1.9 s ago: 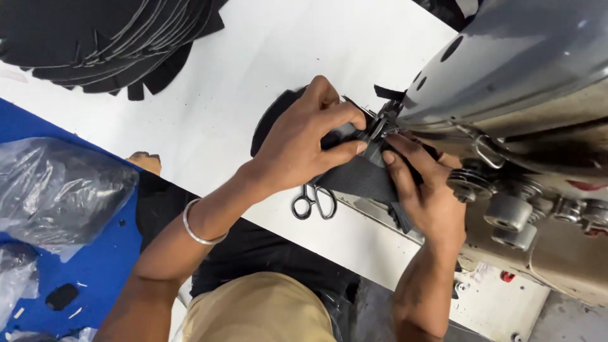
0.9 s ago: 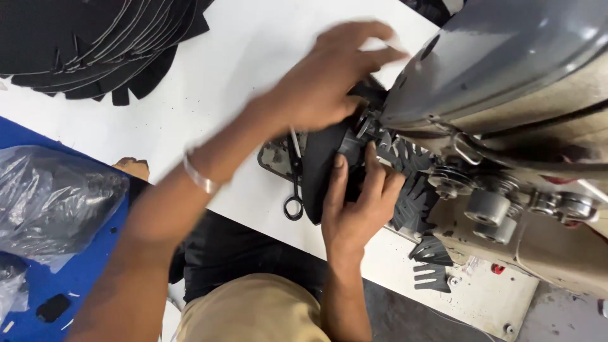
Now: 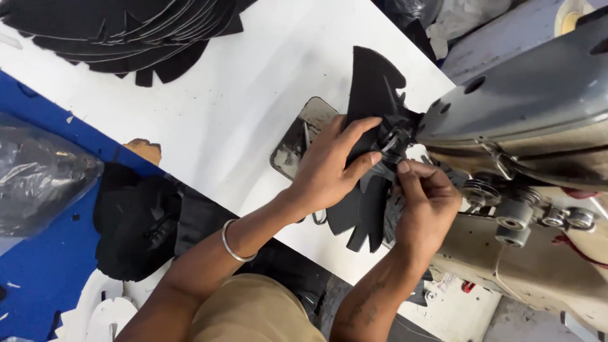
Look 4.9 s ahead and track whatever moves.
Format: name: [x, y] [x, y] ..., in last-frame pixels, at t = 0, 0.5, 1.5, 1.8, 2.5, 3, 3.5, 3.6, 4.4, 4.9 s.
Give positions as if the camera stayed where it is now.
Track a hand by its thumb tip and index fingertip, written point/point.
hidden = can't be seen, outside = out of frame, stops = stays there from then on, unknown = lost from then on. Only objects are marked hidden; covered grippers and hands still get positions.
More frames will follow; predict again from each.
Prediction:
right hand: [406, 165]/[406, 166] [402, 158]/[401, 161] [399, 159]/[399, 165] [402, 155]/[397, 157] [399, 156]/[390, 161] [414, 154]/[403, 164] [396, 160]/[391, 165] [399, 158]/[394, 161] [398, 160]/[390, 163] [391, 162]/[393, 167]

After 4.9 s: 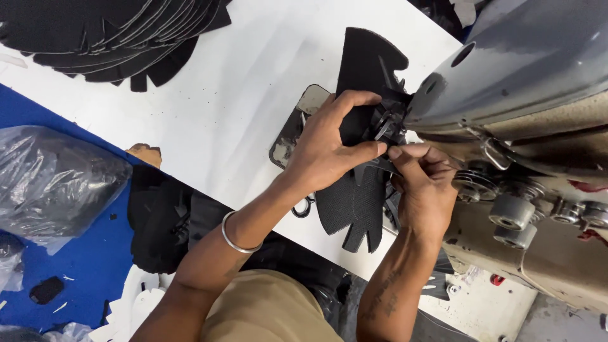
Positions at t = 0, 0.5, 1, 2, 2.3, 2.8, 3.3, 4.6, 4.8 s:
black fabric shoe upper: [361, 128] [360, 130] [363, 129] [365, 128] [364, 130] [363, 129] [363, 129] [349, 128] [352, 127]
left hand: [384, 148]/[374, 98] [381, 149]/[377, 102] [375, 147]/[379, 96] [382, 149]/[378, 95] [382, 152]/[379, 98] [383, 150]/[377, 95] [382, 151]/[377, 97] [365, 127]/[386, 116] [366, 127]/[394, 116]
right hand: [396, 151]/[399, 156] [421, 162]/[422, 163] [402, 153]/[402, 161] [420, 160]/[411, 160] [405, 156]/[402, 158] [396, 157]/[397, 162] [399, 151]/[404, 135] [369, 150]/[401, 126] [371, 147]/[413, 130]

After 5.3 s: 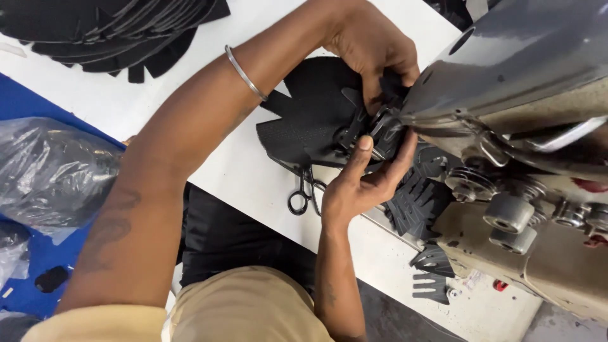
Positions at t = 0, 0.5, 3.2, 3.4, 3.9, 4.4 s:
black fabric shoe upper: [350, 112] [345, 113] [370, 145] [350, 126] [339, 136] [350, 110]
left hand: [374, 121]/[388, 113] [372, 114]/[387, 113] [374, 147]/[384, 126] [378, 163]/[372, 132] [372, 169]/[362, 136] [361, 139]/[360, 111]
right hand: [370, 139]/[416, 131] [362, 136]/[404, 122] unknown

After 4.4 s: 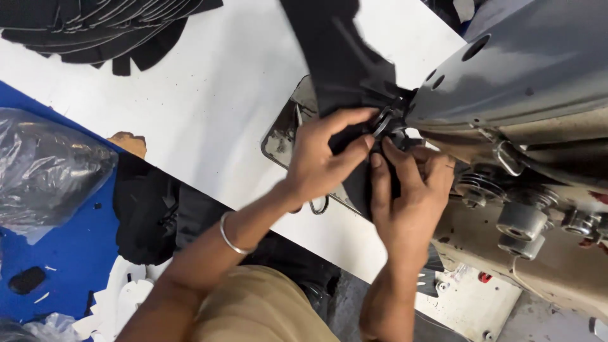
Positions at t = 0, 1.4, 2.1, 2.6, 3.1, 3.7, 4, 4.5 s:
black fabric shoe upper: [356, 105] [359, 124] [361, 121] [358, 122] [358, 123] [358, 122] [357, 123] [359, 128]
left hand: [366, 134]/[366, 105] [365, 133]/[369, 108] [374, 141]/[370, 101] [379, 144]/[369, 99] stops
right hand: [372, 160]/[383, 143] [420, 145]/[416, 153] [409, 143]/[404, 153] [398, 145]/[392, 153] [399, 146]/[403, 152] [392, 148]/[389, 158] [422, 156]/[430, 153] [408, 196]/[459, 173]

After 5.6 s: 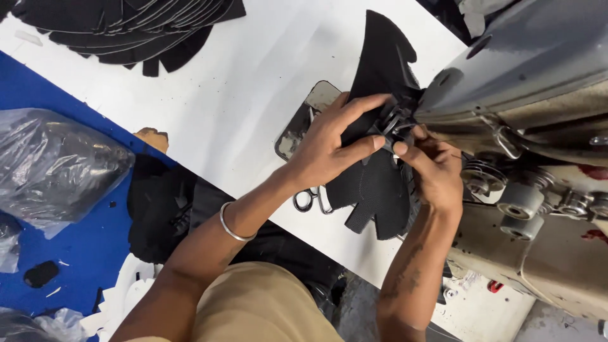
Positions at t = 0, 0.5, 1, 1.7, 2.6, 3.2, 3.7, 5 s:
black fabric shoe upper: [369, 123] [367, 125] [373, 124] [365, 124] [367, 124] [375, 137] [373, 132] [371, 105]
left hand: [383, 143]/[387, 100] [377, 139]/[378, 105] [373, 128]/[388, 96] [383, 119]/[397, 117] [388, 119]/[411, 113] [374, 144]/[379, 124] [371, 126]/[382, 108] [379, 134]/[373, 112]
right hand: [398, 145]/[406, 136] [394, 149]/[401, 128] [383, 156]/[398, 130] [380, 142]/[420, 131] [387, 190]/[442, 197] [398, 197]/[438, 169] [390, 191]/[426, 171] [437, 165]/[438, 158]

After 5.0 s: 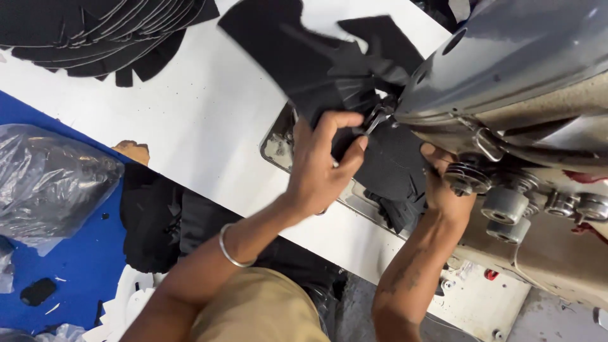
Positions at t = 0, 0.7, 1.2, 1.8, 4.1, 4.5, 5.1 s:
black fabric shoe upper: [356, 105] [357, 128] [378, 123] [372, 98] stops
left hand: [361, 137]/[351, 115] [363, 138]/[361, 104] [365, 124]/[386, 80] [281, 112]/[277, 84] unknown
right hand: [432, 159]/[432, 152] [394, 186]/[414, 178] [405, 171]/[458, 155] [413, 164]/[435, 152] unknown

